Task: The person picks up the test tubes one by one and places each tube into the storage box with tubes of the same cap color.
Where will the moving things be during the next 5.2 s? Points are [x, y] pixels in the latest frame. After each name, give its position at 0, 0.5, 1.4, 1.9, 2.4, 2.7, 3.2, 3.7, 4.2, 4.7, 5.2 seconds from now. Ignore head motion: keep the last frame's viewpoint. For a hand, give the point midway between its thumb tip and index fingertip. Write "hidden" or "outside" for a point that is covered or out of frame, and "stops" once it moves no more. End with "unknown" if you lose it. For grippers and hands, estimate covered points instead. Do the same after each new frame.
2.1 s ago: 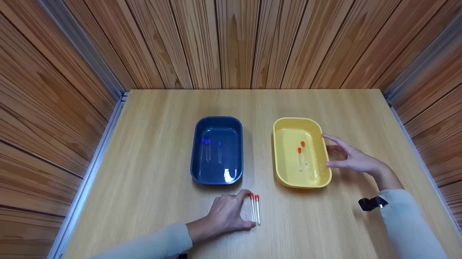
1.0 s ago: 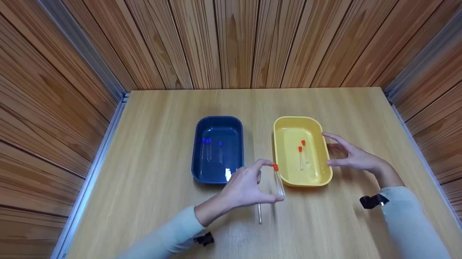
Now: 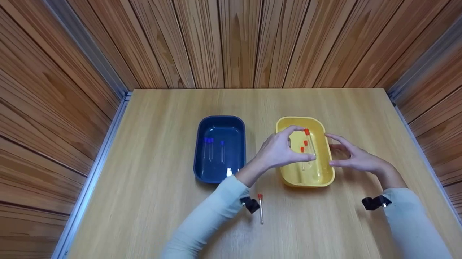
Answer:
clear test tube with orange cap: [310, 142] [313, 133] [317, 132] [313, 139] [314, 145] [315, 147] [316, 148] [313, 151] stops
left hand: [313, 143] [316, 134] [321, 132] [318, 140] [318, 146] [320, 147] [320, 149] [320, 149] [319, 148] [323, 146] [322, 146]

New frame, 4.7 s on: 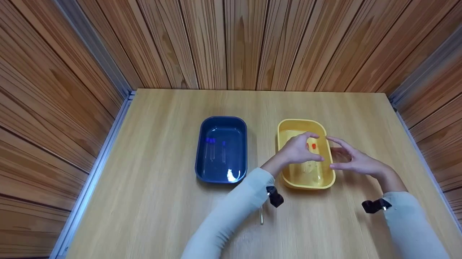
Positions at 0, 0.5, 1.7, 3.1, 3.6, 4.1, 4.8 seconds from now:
clear test tube with orange cap: [261, 212] [261, 212] [261, 212] [261, 212] [260, 210] [262, 205] [279, 189]
left hand: [325, 148] [323, 148] [281, 189] [265, 211] [264, 211] [267, 205] [284, 189]

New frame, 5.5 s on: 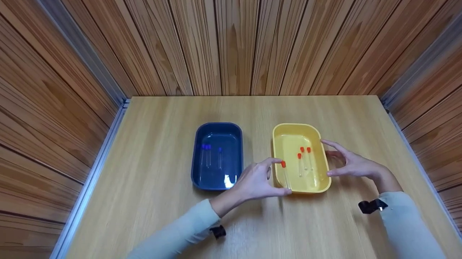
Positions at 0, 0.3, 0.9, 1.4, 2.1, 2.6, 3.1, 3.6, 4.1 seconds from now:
clear test tube with orange cap: [287, 176] [292, 168] [302, 156] [301, 146] [306, 143] [308, 143] [309, 151] [308, 154] [307, 154]
left hand: [290, 175] [295, 167] [305, 157] [304, 147] [309, 144] [312, 145] [313, 152] stops

